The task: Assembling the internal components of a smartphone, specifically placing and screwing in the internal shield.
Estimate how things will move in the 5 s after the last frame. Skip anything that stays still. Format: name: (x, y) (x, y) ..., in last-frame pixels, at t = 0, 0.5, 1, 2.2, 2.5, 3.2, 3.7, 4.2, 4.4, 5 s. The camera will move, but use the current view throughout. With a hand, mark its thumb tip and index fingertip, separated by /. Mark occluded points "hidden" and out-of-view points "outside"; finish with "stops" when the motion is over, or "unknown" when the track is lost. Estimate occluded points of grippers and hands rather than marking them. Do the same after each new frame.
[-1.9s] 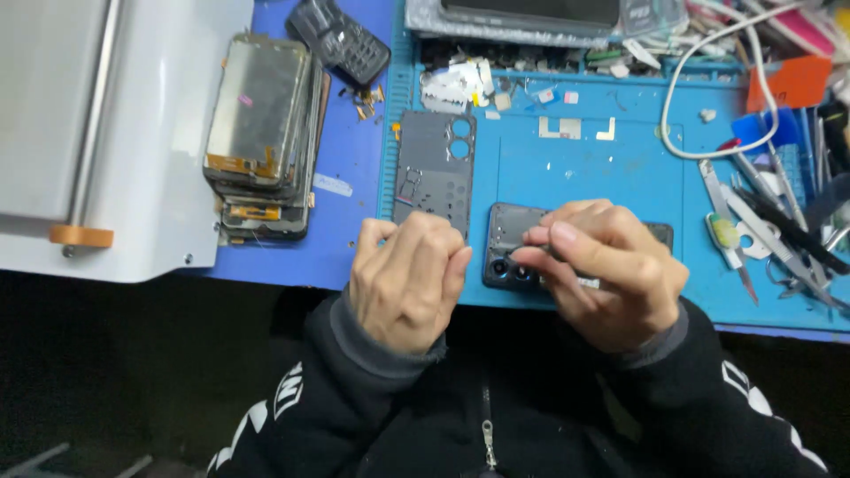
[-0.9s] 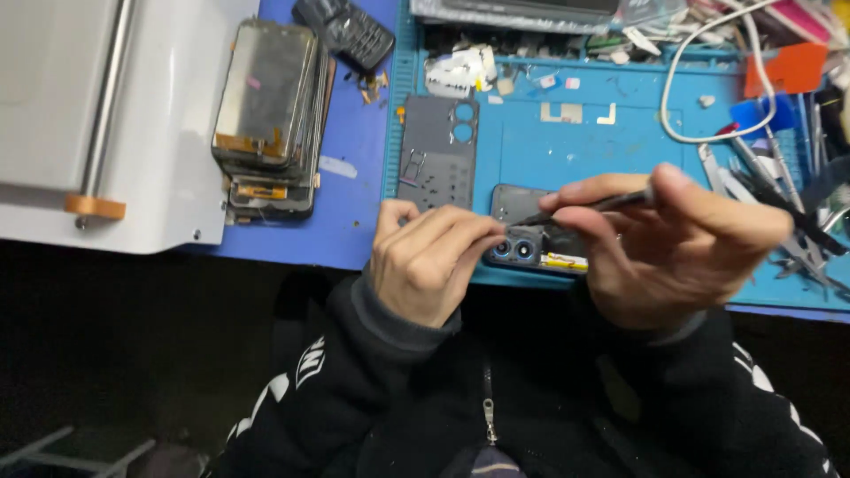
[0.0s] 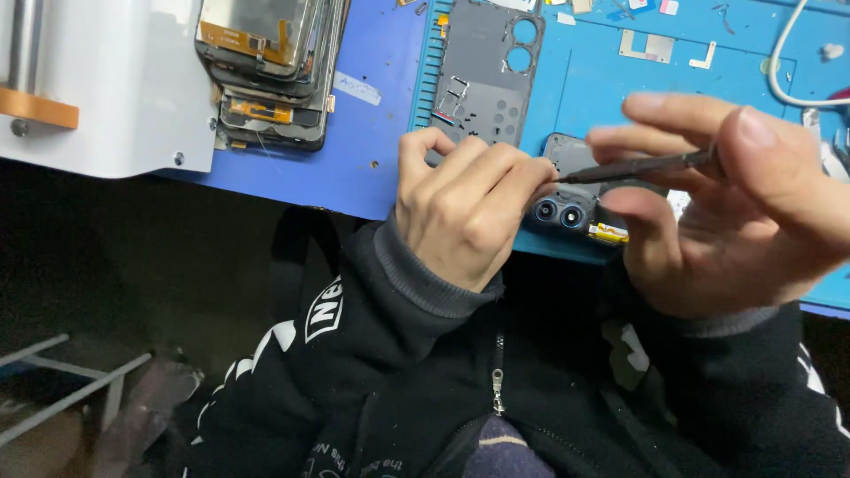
dark precision screwdriver: (640, 167) (609, 177) (598, 184) (601, 179) (593, 153) (593, 160) (596, 164) (617, 161) (714, 146) (735, 195)
left hand: (548, 182)/(543, 172) (548, 230)/(541, 191) (540, 236)/(537, 192) (494, 165)/(486, 178) (510, 141)/(502, 143) (478, 145)/(460, 159) (522, 166)/(518, 156) (513, 157)/(527, 137) (551, 160)/(560, 141) (603, 195)/(603, 185)
right hand: (628, 198)/(755, 154) (605, 180)/(677, 154) (630, 174)/(666, 151) (584, 181)/(670, 142) (566, 172)/(652, 117) (559, 193)/(640, 146) (573, 180)/(657, 127) (580, 162)/(682, 120) (690, 136)/outside (711, 179)/outside

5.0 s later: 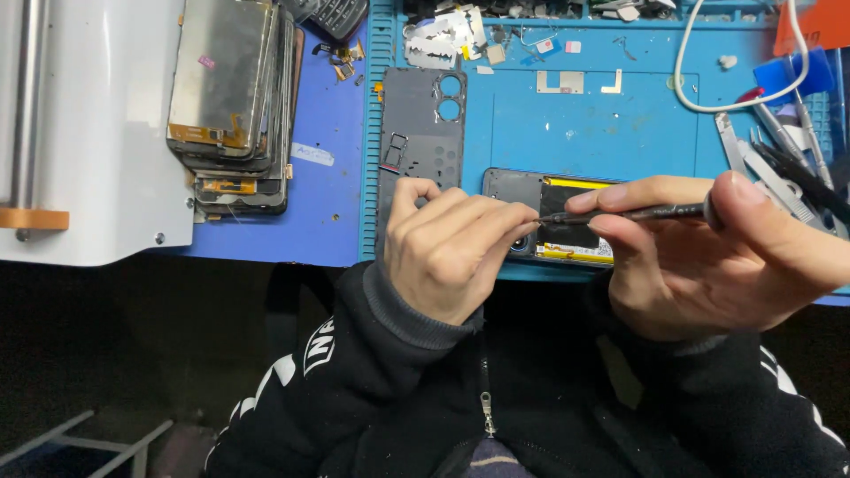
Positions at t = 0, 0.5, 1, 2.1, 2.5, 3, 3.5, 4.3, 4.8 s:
dark precision screwdriver: (632, 214) (651, 217) (613, 172) (602, 171) (586, 152) (590, 160) (580, 150) (581, 160) (685, 173)
left hand: (528, 225)/(524, 217) (534, 219)/(527, 211) (555, 238)/(542, 192) (367, 215)/(360, 182) (376, 222)/(372, 211) (373, 228)/(386, 213) (405, 213)/(397, 196) (482, 211)/(475, 200) (496, 227)/(500, 211)
right hand: (611, 201)/(743, 186) (588, 219)/(637, 209) (627, 185)/(694, 143) (586, 161)/(646, 140) (590, 153)/(642, 117) (561, 165)/(651, 119) (565, 164)/(615, 102) (552, 161)/(627, 116) (665, 170)/(714, 150)

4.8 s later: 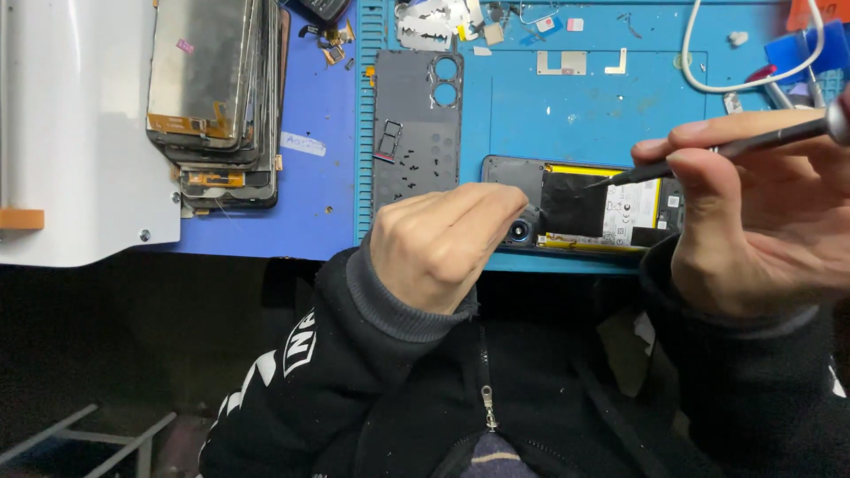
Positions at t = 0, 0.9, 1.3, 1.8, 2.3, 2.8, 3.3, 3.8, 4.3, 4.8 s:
dark precision screwdriver: (717, 151) (609, 173) (607, 175) (634, 169) (636, 171) (623, 179) (652, 181) (657, 175) (597, 157) (542, 142)
left hand: (510, 213)/(515, 196) (507, 197)/(508, 127) (500, 197)/(496, 140) (490, 184)/(491, 129) (492, 187)/(496, 138) (503, 187)/(485, 150) (494, 197)/(444, 142) (509, 200)/(452, 149) (492, 180)/(448, 139) (504, 203)/(459, 114)
right hand: (693, 149)/(752, 126) (587, 175)/(682, 119) (565, 180)/(586, 159) (602, 159)/(641, 156) (617, 166)/(675, 130) (597, 188)/(650, 153) (699, 159)/(693, 156) (690, 157)/(689, 150) (583, 142)/(629, 143) (539, 148)/(608, 119)

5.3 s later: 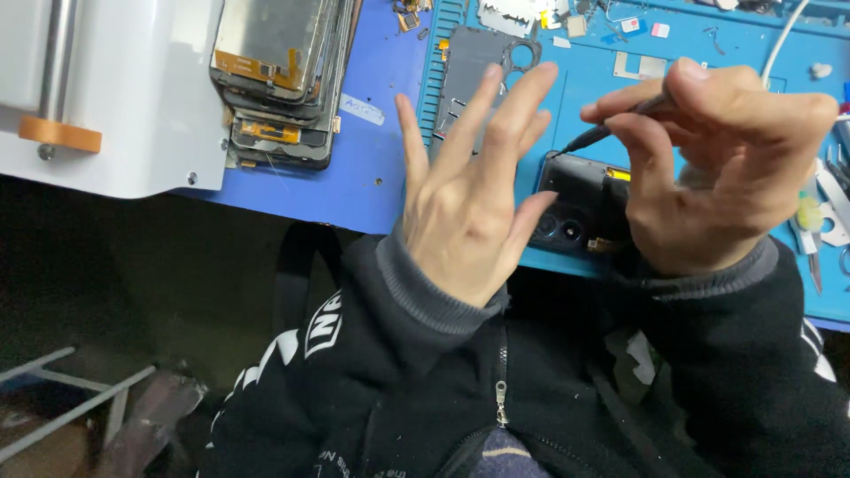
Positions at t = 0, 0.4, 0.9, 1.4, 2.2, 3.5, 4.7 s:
dark precision screwdriver: (614, 126) (615, 126) (628, 108) (633, 89) (653, 101) (609, 121) (698, 196)
left hand: (547, 200)/(539, 77) (422, 181)/(423, 156) (436, 185)/(450, 171) (443, 164)/(448, 156) (454, 174)/(456, 165) (393, 160)/(392, 148) (525, 203)/(513, 200)
right hand: (636, 122)/(689, 101) (604, 124)/(694, 72) (624, 104)/(701, 56) (603, 98)/(721, 10) (607, 111)/(708, 30) (591, 110)/(687, 62) (730, 170)/(722, 173)

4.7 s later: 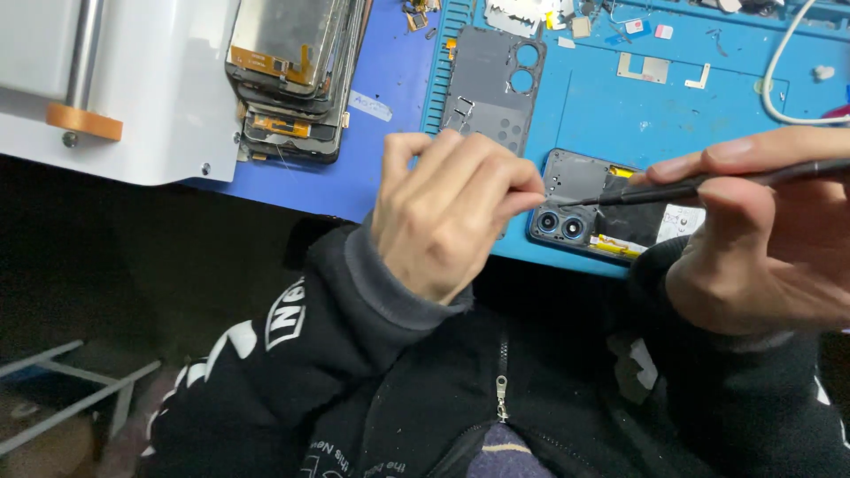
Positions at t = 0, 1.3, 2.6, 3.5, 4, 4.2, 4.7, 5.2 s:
dark precision screwdriver: (704, 186) (636, 162) (616, 140) (636, 120) (639, 129) (637, 134) (615, 136) (692, 159)
left hand: (535, 193)/(523, 189) (557, 176)/(550, 174) (417, 173)/(421, 146) (466, 157)/(461, 162) (523, 177)/(516, 171) (517, 180)/(515, 173) (497, 177)/(506, 145) (532, 188)/(535, 159)
right hand: (736, 159)/(727, 164) (608, 171)/(721, 141) (615, 153)/(695, 118) (589, 136)/(703, 57) (580, 143)/(695, 77) (579, 154)/(694, 85) (583, 154)/(686, 95) (654, 158)/(772, 114)

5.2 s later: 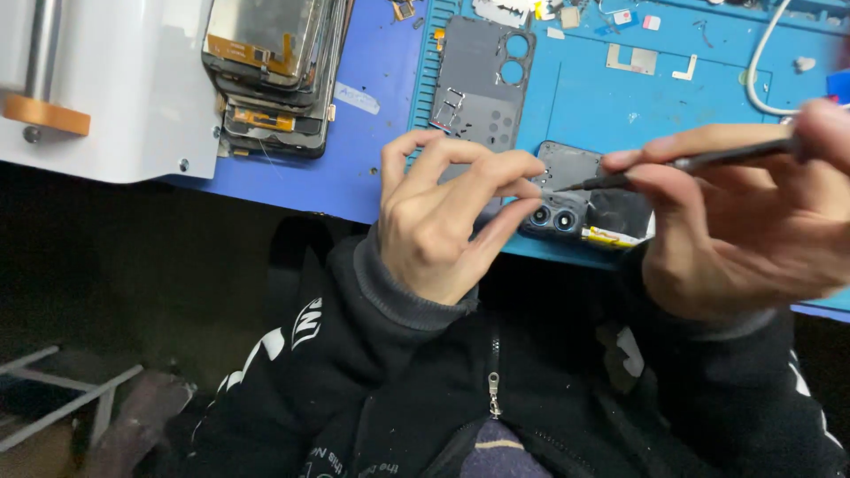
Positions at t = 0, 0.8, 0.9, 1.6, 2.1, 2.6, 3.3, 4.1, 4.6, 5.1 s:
dark precision screwdriver: (684, 165) (686, 209) (661, 208) (623, 223) (604, 221) (616, 238) (607, 242) (607, 217) (616, 222) (608, 213)
left hand: (527, 192)/(530, 165) (553, 208)/(538, 171) (552, 214)/(546, 178) (538, 233)/(549, 172) (515, 235)/(516, 158) (426, 168)/(429, 153) (446, 159)/(463, 130) (470, 144)/(459, 145) (433, 138)/(419, 130) (453, 138)/(440, 137)
right hand: (647, 162)/(762, 122) (622, 186)/(647, 204) (611, 207)/(645, 197) (619, 230)/(681, 211) (640, 222)/(678, 192) (596, 233)/(664, 217) (572, 246)/(675, 236) (577, 224)/(656, 203) (566, 230)/(707, 211) (583, 218)/(669, 190)

